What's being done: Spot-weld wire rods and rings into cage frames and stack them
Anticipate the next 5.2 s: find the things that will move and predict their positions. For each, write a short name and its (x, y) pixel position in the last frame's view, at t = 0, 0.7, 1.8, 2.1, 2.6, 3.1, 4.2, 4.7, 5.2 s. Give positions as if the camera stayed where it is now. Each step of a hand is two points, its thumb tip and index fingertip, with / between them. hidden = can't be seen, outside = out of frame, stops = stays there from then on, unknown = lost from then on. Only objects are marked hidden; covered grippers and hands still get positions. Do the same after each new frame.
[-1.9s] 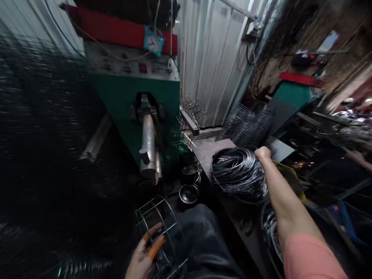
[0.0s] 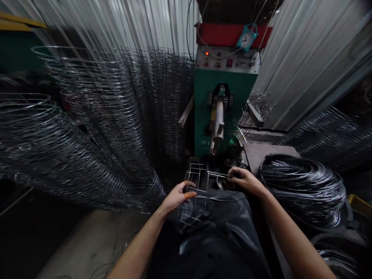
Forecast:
curved wire grid frame: (194, 191) (200, 170) (204, 165) (204, 165) (203, 167) (202, 169) (204, 162) stops
bent wire loop: (220, 184) (219, 168) (220, 161) (221, 161) (221, 160) (226, 162) (222, 155) stops
left hand: (197, 194)/(196, 187) (203, 161)/(200, 162) (206, 156)/(203, 158) (206, 156)/(203, 158) (206, 155)/(203, 156) (207, 155)/(202, 157) (206, 152)/(202, 154) (207, 150)/(203, 152) (207, 148)/(203, 151)
right hand: (227, 177)/(228, 178) (229, 165)/(230, 165) (227, 157)/(223, 158) (227, 158)/(224, 158) (228, 157)/(225, 156) (243, 166)/(242, 160) (228, 158)/(226, 159) (228, 155)/(226, 156) (226, 154)/(225, 156)

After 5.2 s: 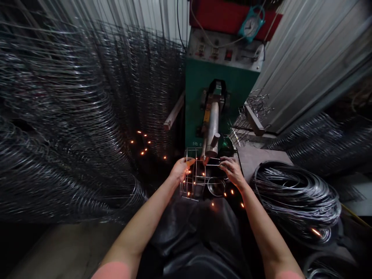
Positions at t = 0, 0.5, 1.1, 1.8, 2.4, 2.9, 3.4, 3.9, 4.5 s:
curved wire grid frame: (193, 174) (178, 224) (196, 215) (185, 201) (195, 185) (197, 182) (198, 183) (198, 182) (195, 175)
bent wire loop: (216, 165) (219, 178) (241, 211) (217, 189) (215, 176) (217, 171) (220, 169) (221, 170) (217, 164)
left hand: (198, 160)/(194, 161) (162, 197)/(166, 199) (167, 236)/(170, 207) (187, 193)/(180, 182) (197, 176)/(189, 167) (198, 170)/(190, 164) (198, 171)/(191, 166) (198, 171)/(190, 165) (195, 166)/(188, 159)
right hand: (220, 166)/(218, 168) (225, 224)/(224, 198) (199, 260)/(201, 259) (225, 193)/(226, 182) (214, 169)/(215, 172) (213, 163)/(214, 166) (223, 175)/(226, 173) (224, 177)/(225, 176) (217, 165)/(219, 168)

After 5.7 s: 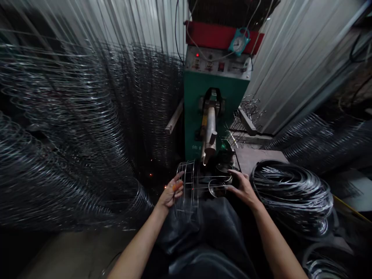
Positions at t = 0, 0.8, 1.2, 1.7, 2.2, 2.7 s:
curved wire grid frame: (188, 187) (191, 256) (197, 256) (197, 258) (202, 247) (202, 248)
bent wire loop: (217, 181) (199, 184) (201, 189) (201, 184) (203, 181) (203, 181)
left hand: (183, 182)/(183, 172) (192, 178)/(198, 167) (197, 173)/(199, 169) (194, 172)/(202, 167) (194, 169)/(202, 165) (196, 169)/(202, 165)
right hand: (226, 185)/(227, 173) (217, 178)/(212, 172) (216, 175)/(212, 173) (215, 172)/(209, 167) (213, 168)/(208, 166) (212, 168)/(208, 168)

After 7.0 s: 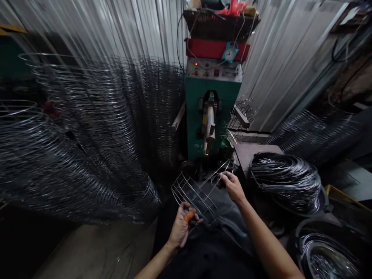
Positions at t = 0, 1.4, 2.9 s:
curved wire grid frame: (194, 199) (188, 186) (189, 175)
bent wire loop: (217, 176) (208, 170) (208, 156)
small metal clip: (221, 175) (212, 170) (209, 156)
left hand: (195, 209)/(189, 206) (187, 195)/(184, 193) (209, 158)/(205, 158)
right hand: (220, 173)/(219, 178) (214, 169)/(213, 175) (210, 155)/(209, 158)

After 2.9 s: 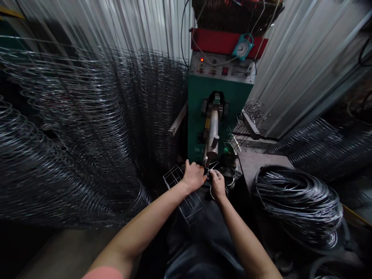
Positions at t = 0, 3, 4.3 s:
curved wire grid frame: (183, 194) (179, 219) (183, 207)
bent wire loop: (208, 170) (204, 193) (206, 184)
small metal clip: hidden outside (213, 181)
left hand: (208, 175)/(204, 173) (171, 222)/(169, 213) (176, 209)/(172, 201)
right hand: (210, 169)/(209, 174) (302, 265)/(296, 260) (214, 179)/(212, 185)

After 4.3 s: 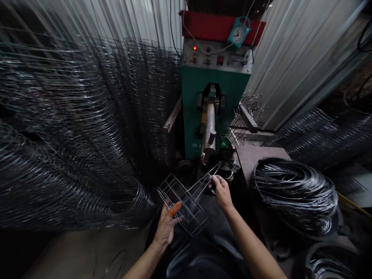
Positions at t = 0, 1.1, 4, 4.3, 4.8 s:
curved wire grid frame: (183, 205) (184, 195) hidden hidden hidden
bent wire loop: (205, 181) (202, 173) hidden hidden hidden
small metal clip: (211, 177) (207, 165) hidden hidden hidden
curved wire grid frame: hidden hidden (94, 211) (76, 205) (181, 231)
left hand: (175, 207)/(171, 199) (174, 193)/(170, 191) (110, 217)/(96, 221) (65, 212)/(54, 208) (145, 191)/(150, 186)
right hand: (213, 175)/(211, 181) (209, 166)/(208, 172) (183, 245)/(184, 235) (186, 243)/(187, 232) (228, 243)/(217, 233)

